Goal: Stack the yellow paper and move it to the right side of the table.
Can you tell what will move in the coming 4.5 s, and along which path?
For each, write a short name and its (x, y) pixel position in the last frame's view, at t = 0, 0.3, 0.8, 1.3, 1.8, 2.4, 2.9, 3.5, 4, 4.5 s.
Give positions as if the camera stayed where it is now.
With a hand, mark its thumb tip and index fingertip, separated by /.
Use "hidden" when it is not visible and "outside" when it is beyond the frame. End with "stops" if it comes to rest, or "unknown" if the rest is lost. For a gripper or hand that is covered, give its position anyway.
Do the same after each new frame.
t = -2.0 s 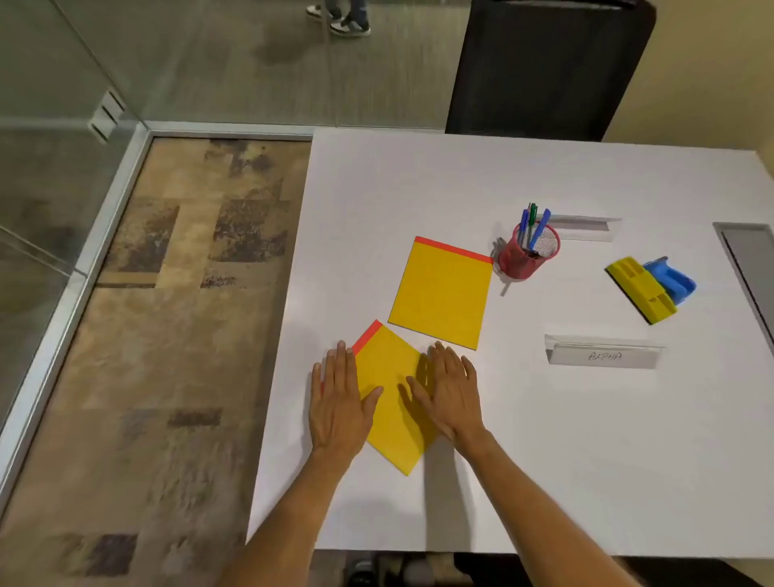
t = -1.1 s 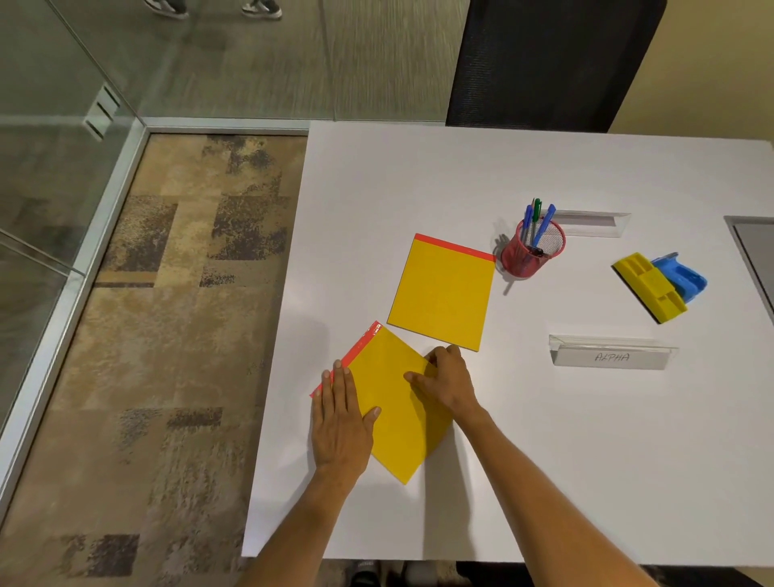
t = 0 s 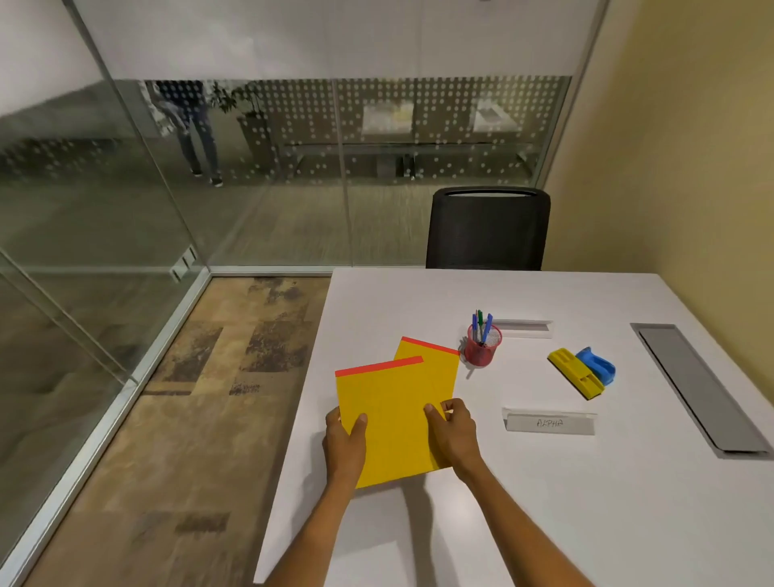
yellow notepad with red strip: (389, 421) (397, 414) (432, 401) (606, 417) (772, 447) outside outside outside (728, 330) (678, 337)
left hand: (363, 418)/(346, 408) (369, 410)/(352, 399) (398, 393)/(381, 381) (580, 414)/(554, 403) (754, 443)/(693, 425) outside/(728, 397) outside/(746, 370) outside (727, 330)/(720, 322) (670, 338)/(668, 334)
right hand: (430, 405)/(438, 412) (442, 400)/(452, 402) (477, 395)/(491, 393) (676, 410)/(694, 414) outside outside outside outside outside (723, 334)/(725, 337)

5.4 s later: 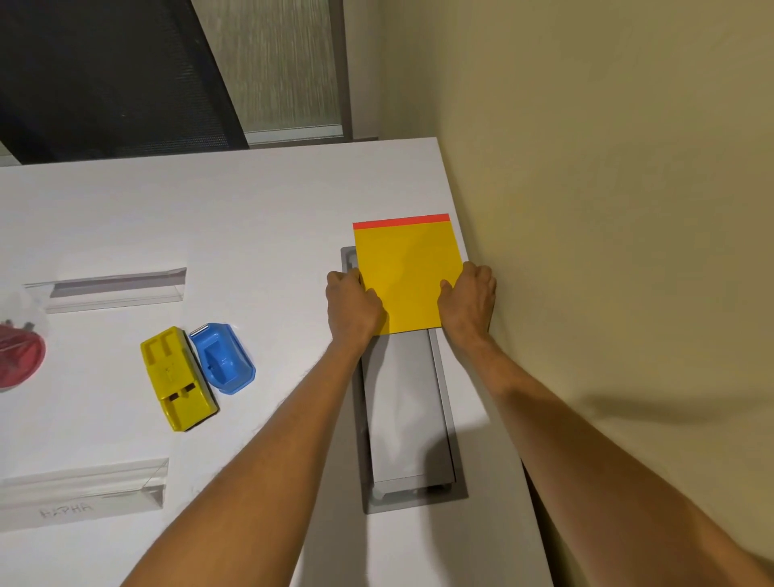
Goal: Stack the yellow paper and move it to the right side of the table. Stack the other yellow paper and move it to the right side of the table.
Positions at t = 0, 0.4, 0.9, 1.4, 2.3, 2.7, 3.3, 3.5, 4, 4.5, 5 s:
left hand: (367, 293)/(367, 296) (381, 277)/(358, 245) (431, 295)/(378, 223) (499, 420)/(338, 210) unknown
right hand: (448, 281)/(466, 270) (428, 275)/(464, 248) (475, 313)/(514, 240) (632, 521)/(605, 255) unknown

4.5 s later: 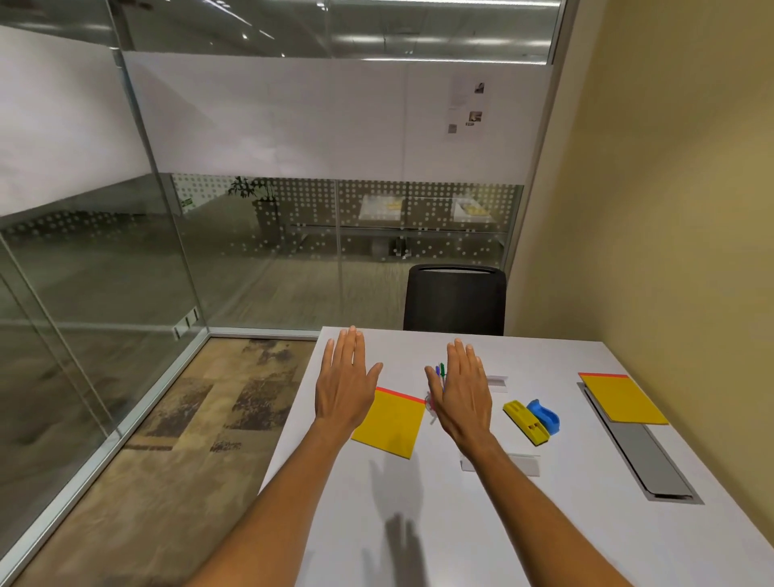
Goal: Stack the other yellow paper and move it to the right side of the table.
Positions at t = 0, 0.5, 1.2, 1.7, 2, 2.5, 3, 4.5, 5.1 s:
yellow notepad with red strip: (391, 422) (391, 422) (391, 422) (391, 422) (390, 421) (384, 429) (381, 399) (428, 398) (458, 398)
left hand: (380, 364)/(357, 333) (351, 358)/(341, 336) (376, 399)/(366, 378) (379, 426)/(366, 408) (378, 422)/(361, 404) (372, 417)/(363, 410) (359, 386)/(353, 381) (402, 387)/(399, 384) (428, 384)/(425, 381)
right hand: (427, 366)/(450, 343) (395, 369)/(420, 352) (401, 401)/(420, 390) (398, 428)/(417, 421) (397, 430)/(415, 422) (397, 419)/(419, 419) (397, 393)/(406, 396) (458, 392)/(465, 393) (490, 394)/(493, 398)

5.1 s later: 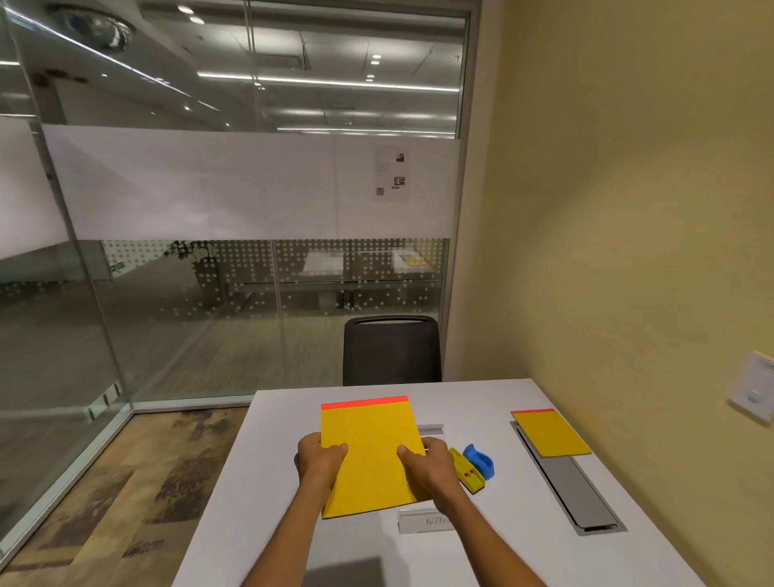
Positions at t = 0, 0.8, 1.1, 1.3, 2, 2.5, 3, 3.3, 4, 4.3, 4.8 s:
yellow notepad with red strip: (373, 455) (539, 469) (562, 462) (566, 459) (569, 443) (560, 439) (543, 443) (540, 446) (537, 450) (536, 451) (541, 442)
left hand: (342, 445)/(338, 442) (534, 461)/(526, 458) (564, 453)/(557, 447) (568, 449)/(559, 444) (564, 436)/(555, 429) (556, 434)/(545, 423) (536, 438)/(531, 429) (535, 437)/(532, 429) (535, 440)/(525, 429) (540, 437)/(528, 431) (542, 411)/(529, 405)
right hand: (401, 447)/(406, 451) (584, 455)/(585, 451) (607, 447)/(606, 447) (614, 443)/(615, 442) (606, 422)/(610, 423) (592, 421)/(598, 419) (572, 426)/(579, 428) (568, 429)/(575, 432) (567, 428)/(573, 431) (567, 430)/(574, 430) (561, 412)/(570, 406)

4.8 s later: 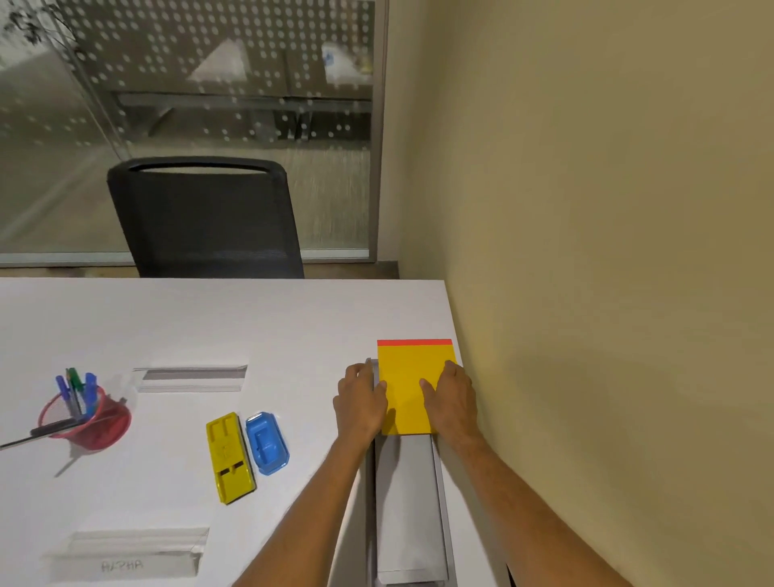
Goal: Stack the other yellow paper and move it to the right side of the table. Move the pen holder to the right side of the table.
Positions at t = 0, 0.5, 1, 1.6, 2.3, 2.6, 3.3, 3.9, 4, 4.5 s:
red mesh pen holder with pens: (88, 419) (88, 419) (88, 419) (88, 419) (88, 419) (94, 410) (102, 407) (183, 375) (215, 371) (384, 381)
left hand: (382, 378)/(370, 358) (312, 376)/(293, 343) (118, 441)/(89, 410) (33, 520)/outside (73, 574)/(2, 564) (90, 577)/(12, 563) (88, 580)/(9, 566) (98, 533)/(27, 507) (125, 517)/(56, 483) (307, 493)/(251, 435)
right hand: (423, 378)/(450, 362) (355, 361)/(388, 331) (151, 410)/(192, 364) (83, 457)/(123, 410) (77, 466)/(128, 405) (49, 458)/(99, 403) (59, 447)/(95, 399) (137, 411)/(181, 360) (165, 405)/(210, 355) (355, 406)/(388, 373)

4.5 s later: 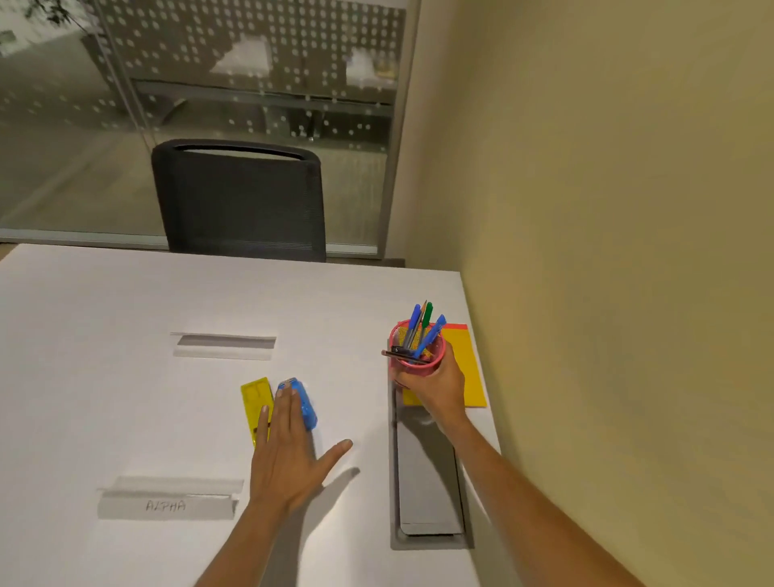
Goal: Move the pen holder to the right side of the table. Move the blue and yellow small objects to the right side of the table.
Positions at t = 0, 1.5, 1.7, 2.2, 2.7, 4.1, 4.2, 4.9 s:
red mesh pen holder with pens: (417, 350) (490, 420) stops
blue tape dispenser: (300, 402) (300, 402) (300, 402) (300, 402) (300, 402) (298, 404) (297, 403) (322, 411)
left hand: (351, 440)/(297, 390) (375, 527)/(335, 468) (375, 527)/(335, 468) (376, 526)/(336, 468) (375, 527)/(335, 469) (344, 575)/(308, 515) stops
right hand: (395, 367)/(424, 341) (466, 431)/(491, 407) (466, 431)/(492, 407) (470, 427)/(494, 406) (468, 437)/(497, 410) (287, 413)/(311, 407) (285, 417)/(308, 410) (324, 428)/(332, 405)

